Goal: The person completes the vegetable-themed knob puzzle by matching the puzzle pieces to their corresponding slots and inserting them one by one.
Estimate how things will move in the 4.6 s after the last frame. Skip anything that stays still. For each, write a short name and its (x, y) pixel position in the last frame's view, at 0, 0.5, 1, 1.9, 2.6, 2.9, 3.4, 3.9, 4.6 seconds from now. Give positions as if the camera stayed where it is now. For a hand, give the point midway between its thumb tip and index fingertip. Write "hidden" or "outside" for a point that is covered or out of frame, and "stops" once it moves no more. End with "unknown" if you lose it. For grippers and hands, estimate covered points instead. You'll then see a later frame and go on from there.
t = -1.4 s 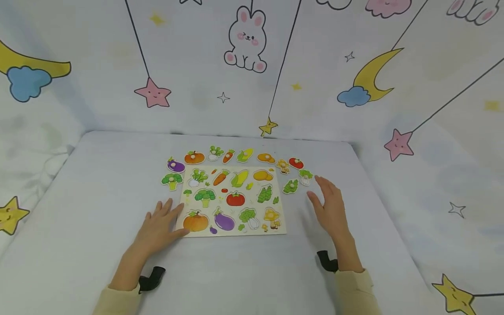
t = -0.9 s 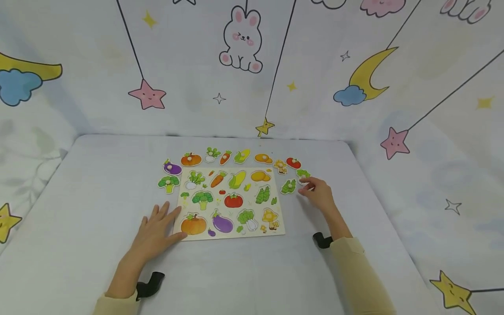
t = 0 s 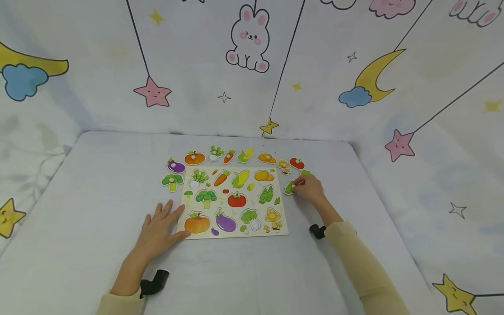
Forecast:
green pea pod puzzle piece: (291, 187) (274, 193) (267, 195) stops
green and white cabbage puzzle piece: (306, 174) (306, 174) (306, 174) hidden (307, 176) (306, 176) (300, 174) (269, 197) (252, 218)
right hand: (295, 187) (277, 193) (268, 196) (291, 178) (308, 180) (308, 180) (303, 177) (271, 200) (253, 222)

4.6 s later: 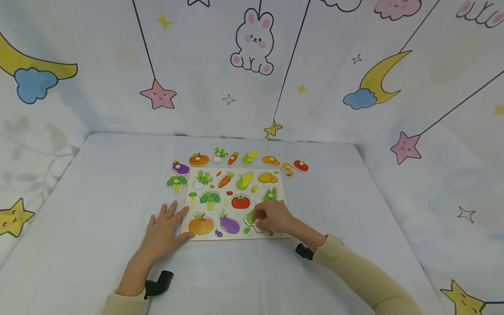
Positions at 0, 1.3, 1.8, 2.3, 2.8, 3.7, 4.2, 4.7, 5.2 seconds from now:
red tomato puzzle piece: (301, 165) (301, 165) (300, 165) (301, 166) (287, 167) (241, 202) stops
right hand: (256, 224) (304, 163) (303, 165) (304, 165) (289, 166) (242, 202) (239, 204) (241, 201) (277, 165)

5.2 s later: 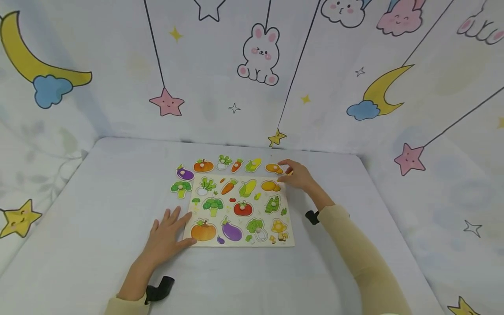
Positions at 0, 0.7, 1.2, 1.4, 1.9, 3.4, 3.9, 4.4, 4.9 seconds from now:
yellow mushroom puzzle piece: (291, 177) (290, 177) (291, 177) (292, 178) (286, 203) (280, 230) stops
right hand: (280, 172) (292, 176) (293, 176) (294, 177) (286, 203) (284, 170) (277, 168) stops

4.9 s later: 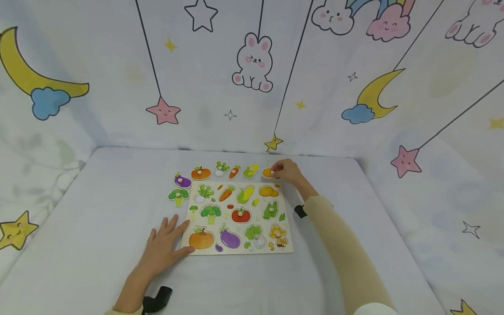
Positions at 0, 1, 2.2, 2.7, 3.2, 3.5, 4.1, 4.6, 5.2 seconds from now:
orange-brown potato puzzle piece: (271, 172) (268, 190) stops
yellow corn puzzle piece: (250, 171) (250, 171) (250, 171) (250, 171) (249, 173) (245, 192) (244, 195) stops
right hand: (273, 174) (269, 192) (254, 169) (253, 171) (253, 173) (250, 188) (246, 196) (246, 189) (235, 168)

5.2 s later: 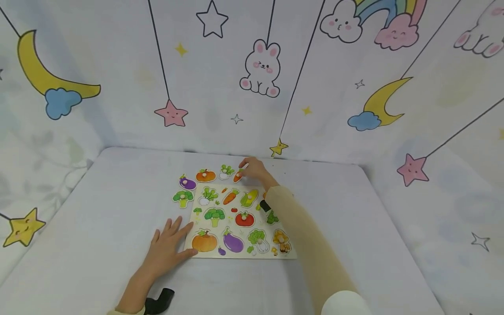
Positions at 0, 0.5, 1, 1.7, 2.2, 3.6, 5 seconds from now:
orange carrot puzzle piece: (238, 176) (238, 176) (237, 176) (228, 197) stops
left hand: (195, 239) (194, 238) (194, 238) (195, 238) (195, 238) (196, 237) (184, 197)
right hand: (240, 172) (240, 177) (238, 177) (230, 198) (230, 196) (291, 227) unknown

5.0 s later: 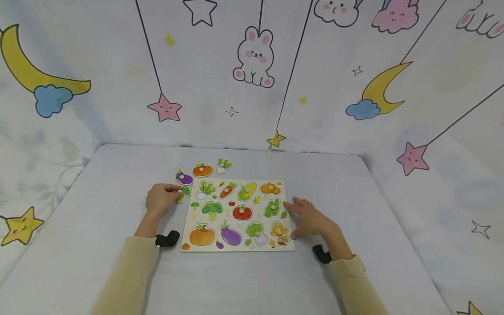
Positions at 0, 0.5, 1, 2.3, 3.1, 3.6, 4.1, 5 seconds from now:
green broccoli puzzle piece: (182, 192) (182, 190) (210, 206) stops
purple eggplant puzzle piece: (184, 179) (184, 179) (184, 179) (185, 179) (197, 195) (227, 235) stops
left hand: (181, 192) (181, 190) (210, 204) (181, 178) (195, 194) (224, 235) (228, 237) (203, 168)

